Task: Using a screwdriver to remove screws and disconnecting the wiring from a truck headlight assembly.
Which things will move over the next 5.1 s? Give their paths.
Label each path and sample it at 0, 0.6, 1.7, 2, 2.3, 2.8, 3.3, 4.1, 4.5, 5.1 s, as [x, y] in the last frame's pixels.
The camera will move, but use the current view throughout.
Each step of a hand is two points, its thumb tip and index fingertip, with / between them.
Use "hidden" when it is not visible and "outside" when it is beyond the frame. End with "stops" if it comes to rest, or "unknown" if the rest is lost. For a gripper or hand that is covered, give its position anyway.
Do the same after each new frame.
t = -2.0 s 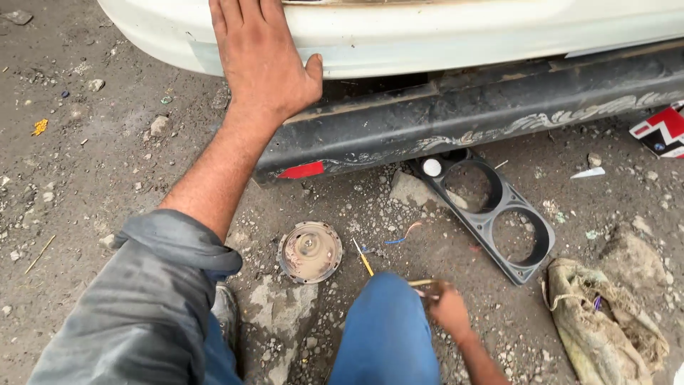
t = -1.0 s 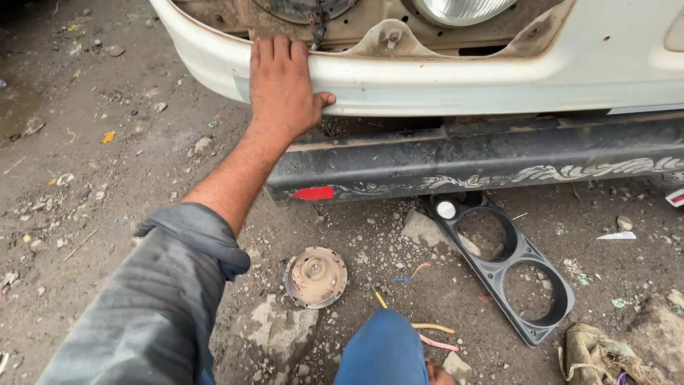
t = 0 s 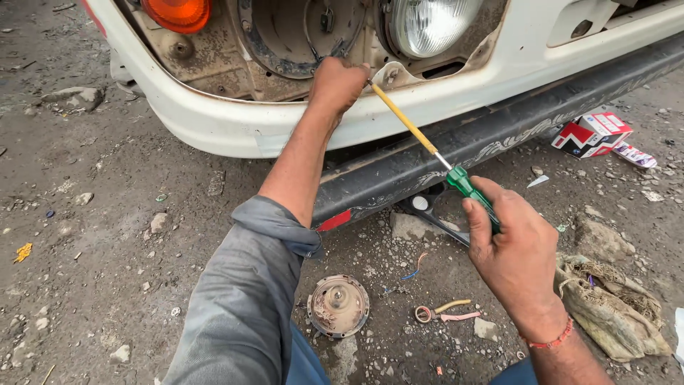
screwdriver with green handle and yellow shaft: [433, 151] [423, 125] [423, 122] [421, 116] [423, 118] [426, 118] [429, 118] [421, 116] [423, 119] [414, 120]
left hand: [368, 67]/[360, 77] [382, 82]/[361, 79] [382, 81]/[357, 83] [374, 78]/[353, 82] [333, 74]/[321, 55] [346, 91]/[313, 56] [347, 89]/[316, 56] unknown
right hand: [466, 199]/[475, 181] [454, 174]/[460, 155] [453, 162]/[449, 153] [440, 164]/[448, 142] [442, 153]/[455, 132] [448, 150]/[460, 145] [451, 141]/[464, 136] [432, 139]/[462, 140] [442, 144]/[460, 136] [434, 151]/[448, 137]

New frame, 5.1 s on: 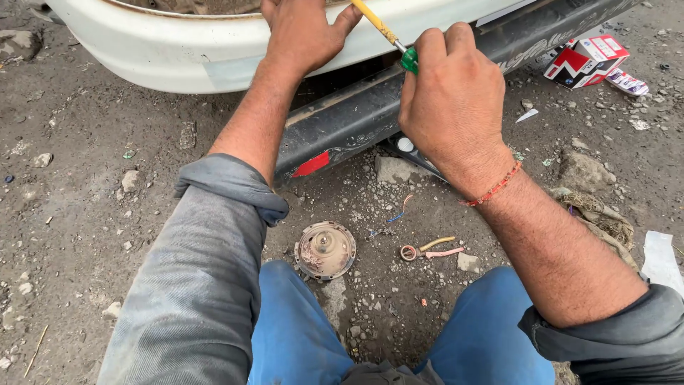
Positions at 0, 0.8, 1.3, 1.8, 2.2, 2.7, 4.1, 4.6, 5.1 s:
screwdriver with green handle and yellow shaft: [387, 34] [377, 35] [374, 22] [383, 11] [377, 17] [371, 25] [370, 9] [374, 18] [370, 16]
left hand: [357, 15]/outside outside outside outside outside outside outside outside [341, 3]/outside
right hand: [411, 75]/[426, 55] [402, 91]/[414, 46] [416, 71]/[415, 41] [432, 48]/[412, 55] [427, 66]/[418, 73] [397, 96]/[415, 54] [412, 44]/[397, 59] [407, 61]/[414, 40] [401, 74]/[407, 39]

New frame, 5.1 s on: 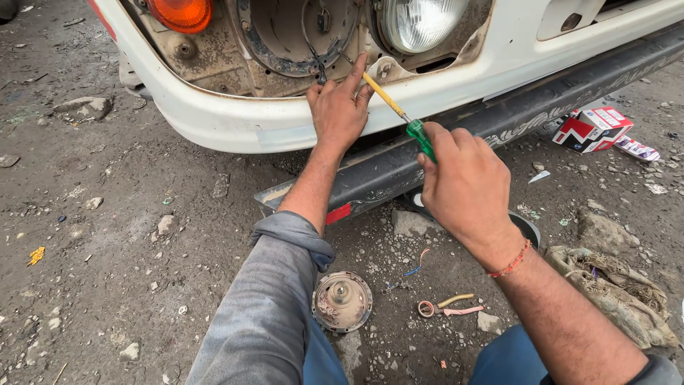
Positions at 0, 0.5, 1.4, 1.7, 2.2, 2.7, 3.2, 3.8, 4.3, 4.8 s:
screwdriver with green handle and yellow shaft: [397, 109] [400, 104] [406, 95] [411, 95] [406, 102] stops
right hand: [422, 152]/[426, 126] [435, 126]/[424, 137] [452, 140]/[472, 145] [474, 141]/[490, 163] [466, 147]/[481, 154] [454, 147]/[477, 143] [467, 145]/[477, 171] [451, 147]/[471, 135] [450, 136]/[457, 132] [434, 135]/[430, 125]

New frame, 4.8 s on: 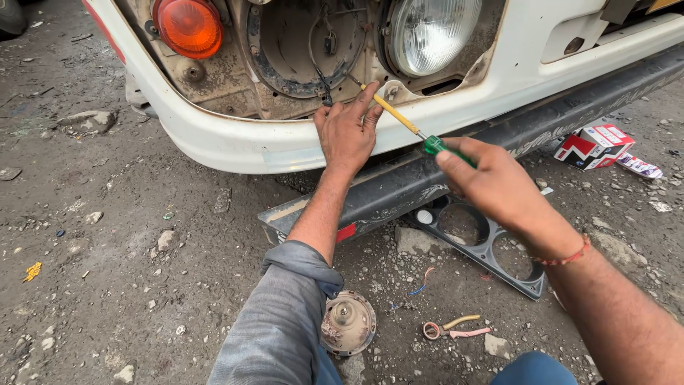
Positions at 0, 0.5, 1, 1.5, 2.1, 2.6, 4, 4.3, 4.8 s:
left hand: [382, 108]/[378, 85] [380, 107]/[377, 87] [379, 106]/[380, 82] [380, 103]/[380, 78] [379, 105]/[380, 80] [377, 105]/[377, 81] [376, 103]/[375, 75] [375, 106]/[375, 78] [376, 105]/[370, 72]
right hand: [441, 161]/[437, 150] [434, 168]/[447, 132] [440, 160]/[446, 138] [441, 157]/[445, 142] [438, 159]/[433, 139] [434, 169]/[446, 132] [429, 163]/[436, 134] [429, 169]/[436, 138] [456, 140]/[442, 142]

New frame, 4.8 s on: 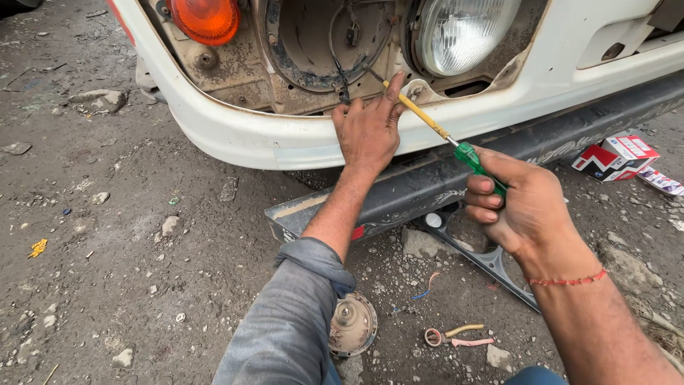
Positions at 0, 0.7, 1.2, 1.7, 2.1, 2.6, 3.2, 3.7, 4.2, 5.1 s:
screwdriver with green handle and yellow shaft: [440, 132] [415, 84] [415, 71] [411, 68] [412, 68] [403, 61] [398, 69] [387, 74] [396, 76] [417, 9]
left hand: [403, 109]/[401, 75] [334, 14]/[340, 3] [332, 4]/outside [331, 6]/outside [332, 5]/outside outside [393, 55]/[427, 43] [493, 132]/[443, 78] [482, 153]/[485, 122] [605, 154]/[620, 105]
right hand: [489, 154]/[472, 154] [475, 165]/[481, 130] [482, 154]/[495, 131] [479, 152]/[484, 126] [488, 152]/[489, 123] [491, 159]/[506, 123] [460, 157]/[502, 127] [432, 143]/[517, 168] [410, 122]/outside [379, 77]/outside

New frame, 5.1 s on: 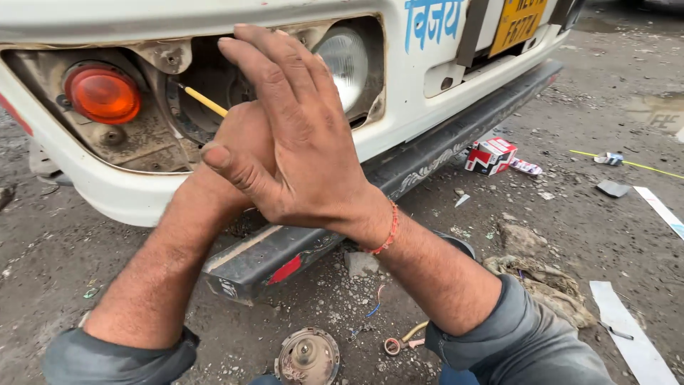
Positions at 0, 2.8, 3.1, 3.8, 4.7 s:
screwdriver with green handle and yellow shaft: [224, 113] hidden [234, 117] [198, 140] [208, 139]
left hand: [399, 172]/[392, 140] [356, 201]/[335, 181] [343, 172]/[323, 151] [308, 153]/[291, 130] [323, 141]/[301, 115]
right hand: [205, 165]/[233, 54] [159, 229]/[178, 151] unknown

